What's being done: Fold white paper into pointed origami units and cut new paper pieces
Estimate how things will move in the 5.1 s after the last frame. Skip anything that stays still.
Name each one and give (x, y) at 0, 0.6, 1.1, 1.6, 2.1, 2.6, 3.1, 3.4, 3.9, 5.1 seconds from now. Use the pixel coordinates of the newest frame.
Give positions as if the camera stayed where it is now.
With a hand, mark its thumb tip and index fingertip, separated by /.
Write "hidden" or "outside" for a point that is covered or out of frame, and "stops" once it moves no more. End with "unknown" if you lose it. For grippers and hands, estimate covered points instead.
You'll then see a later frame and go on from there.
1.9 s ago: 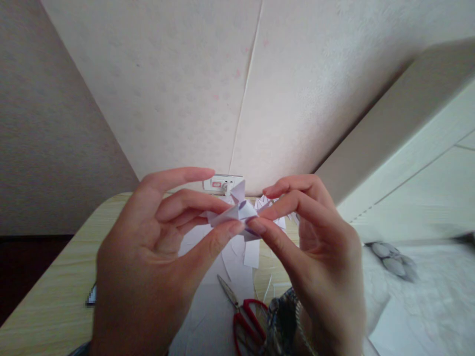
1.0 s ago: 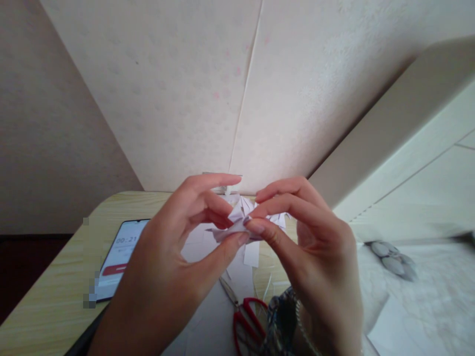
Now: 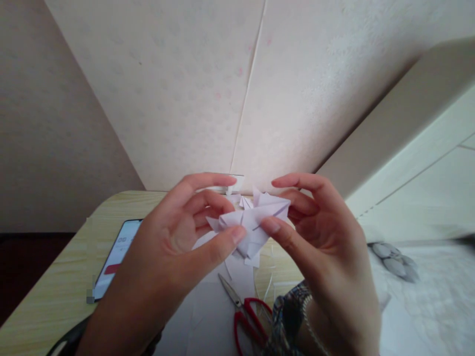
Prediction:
white folded origami unit: (252, 224) (256, 212) (254, 204) (250, 199) (248, 205) (248, 209) (241, 220) (245, 225) (247, 228) (247, 231)
left hand: (245, 226)/(239, 188) (241, 219)/(244, 211) (241, 216)/(238, 227) (238, 209)/(232, 205) (244, 217)/(232, 225) (235, 210)/(231, 192) (233, 222)/(233, 218) (238, 223)/(242, 212) (240, 224)/(239, 220) (248, 222)/(251, 225)
right hand: (256, 217)/(272, 188) (247, 230)/(261, 208) (248, 221)/(261, 204) (252, 210)/(261, 224) (252, 212)/(262, 227) (252, 215)/(263, 227) (247, 220)/(250, 214) (247, 222)/(253, 216) (249, 217)/(256, 225) (246, 223)/(255, 228)

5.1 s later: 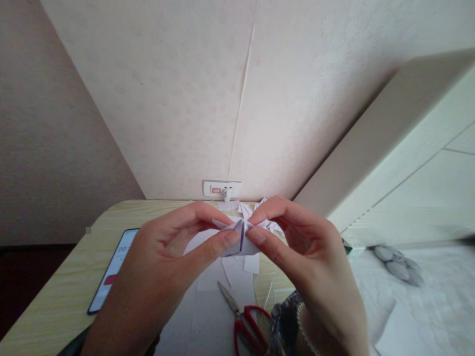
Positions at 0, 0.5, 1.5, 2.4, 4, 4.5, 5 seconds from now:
white folded origami unit: (240, 236) (237, 245) (247, 227) (241, 212) (246, 206) (243, 206) (241, 204)
left hand: (242, 228)/(242, 231) (236, 230)/(237, 235) (245, 235)/(236, 203) (224, 213)/(224, 203) unknown
right hand: (238, 229)/(246, 233) (236, 229)/(249, 242) (254, 210)/(257, 225) (249, 221)/(258, 240) (255, 212)/(263, 238) (248, 225)/(255, 231) (243, 224)/(254, 232)

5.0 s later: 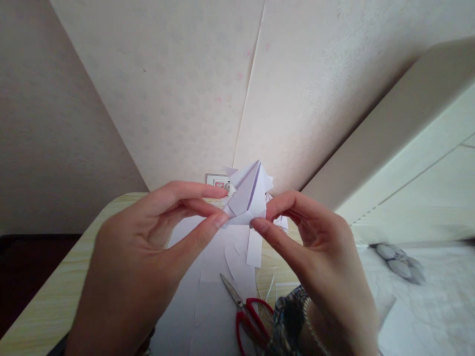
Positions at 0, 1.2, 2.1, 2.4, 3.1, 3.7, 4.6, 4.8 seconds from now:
white folded origami unit: (248, 197) (218, 230) stops
right hand: (249, 218)/(261, 226) (225, 238)/(225, 236) (225, 237)/(220, 238) (226, 236)/(219, 239) (226, 236)/(215, 229) (228, 236)/(218, 226) (228, 233)/(218, 224) (231, 232)/(220, 222)

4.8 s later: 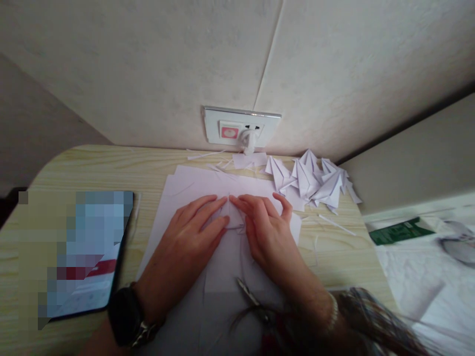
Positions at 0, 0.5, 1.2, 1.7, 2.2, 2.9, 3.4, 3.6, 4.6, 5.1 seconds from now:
left hand: (221, 227)/(227, 222) (221, 227)/(227, 221) (222, 228)/(228, 214) (219, 229)/(226, 224) (218, 226)/(223, 222) (216, 226)/(221, 229) (215, 224)/(221, 227) (215, 225)/(221, 229) (211, 249)/(223, 231) (218, 228)/(219, 231)
right hand: (251, 216)/(232, 200) (250, 217)/(232, 197) (248, 227)/(231, 214) (239, 222)/(232, 227) (238, 223)/(236, 223) (235, 223)/(236, 228) (235, 224)/(233, 228) (234, 222)/(234, 229) (239, 235)/(228, 231) (235, 226)/(233, 227)

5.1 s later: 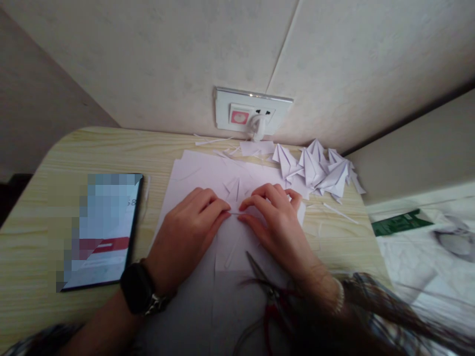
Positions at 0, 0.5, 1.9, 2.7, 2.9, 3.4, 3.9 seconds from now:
white folded origami unit: (237, 195) (237, 196) (237, 196) (236, 194) (238, 194) (238, 191) (246, 185)
left hand: (227, 210)/(227, 214) (226, 210)/(227, 215) (228, 204)/(230, 211) (228, 204)/(223, 205) (229, 208)/(228, 207) (241, 207)/(226, 195) (242, 202)/(225, 185)
right hand: (242, 210)/(241, 211) (239, 210)/(241, 210) (242, 202)/(242, 210) (241, 204)/(248, 204) (240, 204)/(248, 203) (239, 200)/(242, 199) (243, 199)/(255, 211)

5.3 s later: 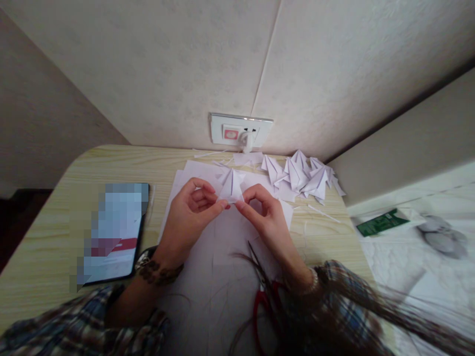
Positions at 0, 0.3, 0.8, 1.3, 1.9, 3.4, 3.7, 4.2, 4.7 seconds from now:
white folded origami unit: (232, 186) (234, 188) (238, 185) (235, 187) (234, 187) (229, 199) stops
left hand: (230, 202)/(213, 195) (232, 204)/(214, 197) (233, 201)/(217, 183) (229, 202)/(214, 190) (229, 203)/(210, 197) (234, 199)/(229, 186) (213, 204)/(208, 190) (217, 221)/(213, 208) (217, 221)/(213, 208)
right hand: (236, 201)/(242, 209) (237, 201)/(246, 211) (240, 197)/(248, 207) (239, 199)/(246, 209) (236, 200)/(243, 209) (253, 228)/(255, 212) (255, 226)/(237, 207) (246, 231)/(229, 209) (248, 232)/(231, 211)

